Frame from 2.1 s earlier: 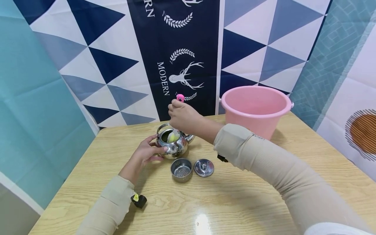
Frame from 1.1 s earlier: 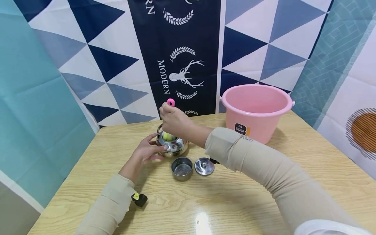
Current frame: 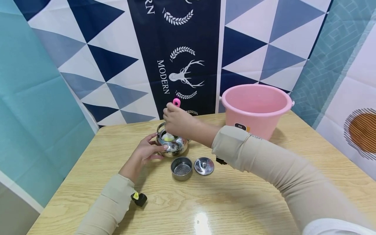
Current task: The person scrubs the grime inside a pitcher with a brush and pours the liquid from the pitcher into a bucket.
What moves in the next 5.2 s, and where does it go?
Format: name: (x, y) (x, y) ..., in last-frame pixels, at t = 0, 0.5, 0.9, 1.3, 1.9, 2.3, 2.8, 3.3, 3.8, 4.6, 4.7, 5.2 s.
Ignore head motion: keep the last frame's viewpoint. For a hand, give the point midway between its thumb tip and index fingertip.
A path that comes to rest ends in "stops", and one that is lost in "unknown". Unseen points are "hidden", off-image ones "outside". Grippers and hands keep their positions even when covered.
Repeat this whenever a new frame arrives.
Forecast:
pink-handled yellow sponge brush: (172, 129) (168, 129) (173, 127) (175, 127) (170, 127) (172, 125) (178, 128) (174, 129) (171, 128) (181, 127) (182, 127) (176, 129)
right hand: (179, 124) (175, 121) (181, 118) (185, 118) (178, 120) (182, 117) (188, 118) (183, 122) (180, 122) (191, 117) (192, 118) (186, 125)

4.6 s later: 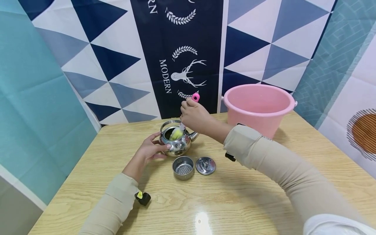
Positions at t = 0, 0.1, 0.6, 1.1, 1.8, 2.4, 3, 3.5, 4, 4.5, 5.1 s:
pink-handled yellow sponge brush: (183, 126) (183, 126) (178, 128) (175, 125) (179, 125) (172, 126) (178, 124) (178, 125) (176, 124) (179, 123) (177, 125)
right hand: (193, 116) (193, 117) (188, 124) (183, 117) (187, 118) (178, 120) (186, 116) (185, 119) (186, 119) (187, 115) (187, 119)

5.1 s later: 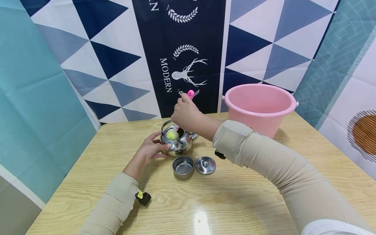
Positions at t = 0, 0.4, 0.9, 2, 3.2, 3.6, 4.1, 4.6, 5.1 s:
pink-handled yellow sponge brush: (177, 125) (179, 121) (178, 124) (180, 123) (183, 126) (182, 124) (183, 122) (185, 118) (187, 112)
right hand: (187, 119) (189, 113) (187, 118) (188, 118) (194, 120) (194, 118) (195, 115) (196, 110) (198, 105)

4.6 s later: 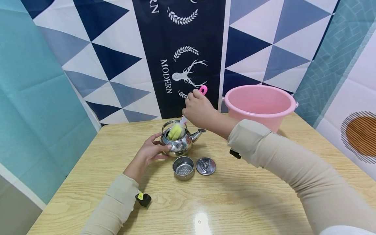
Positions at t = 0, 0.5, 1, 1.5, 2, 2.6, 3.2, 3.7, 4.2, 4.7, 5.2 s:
pink-handled yellow sponge brush: (185, 119) (187, 113) (189, 109) (190, 109) (191, 110) (194, 113) (201, 118) (212, 131) (213, 136) (215, 138) (221, 139)
right hand: (197, 111) (198, 106) (201, 103) (201, 102) (202, 104) (204, 109) (209, 115) (221, 131) (223, 138) (224, 141) (232, 145)

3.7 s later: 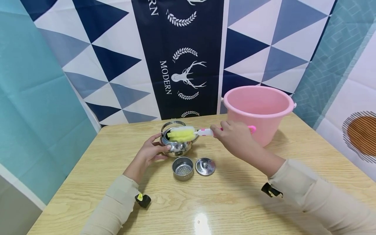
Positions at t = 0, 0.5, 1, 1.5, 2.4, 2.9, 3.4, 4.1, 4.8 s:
pink-handled yellow sponge brush: (210, 132) (212, 136) (214, 139) (220, 140) (240, 146) (240, 151) (239, 154) stops
right hand: (220, 131) (222, 139) (223, 142) (231, 145) (249, 152) (248, 154) (249, 159) (246, 152) (218, 147)

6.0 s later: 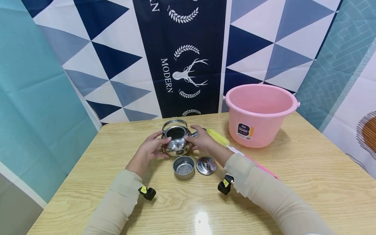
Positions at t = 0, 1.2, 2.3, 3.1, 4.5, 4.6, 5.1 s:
stainless steel teapot pitcher: (177, 140) (179, 133) (192, 109) (216, 89) (233, 76) (234, 75) (237, 75)
left hand: (173, 135) (174, 126) (186, 101) (210, 80) (230, 69) (231, 68) (233, 66)
right hand: (193, 132) (195, 124) (215, 102) (240, 82) (257, 73) (258, 72) (263, 67)

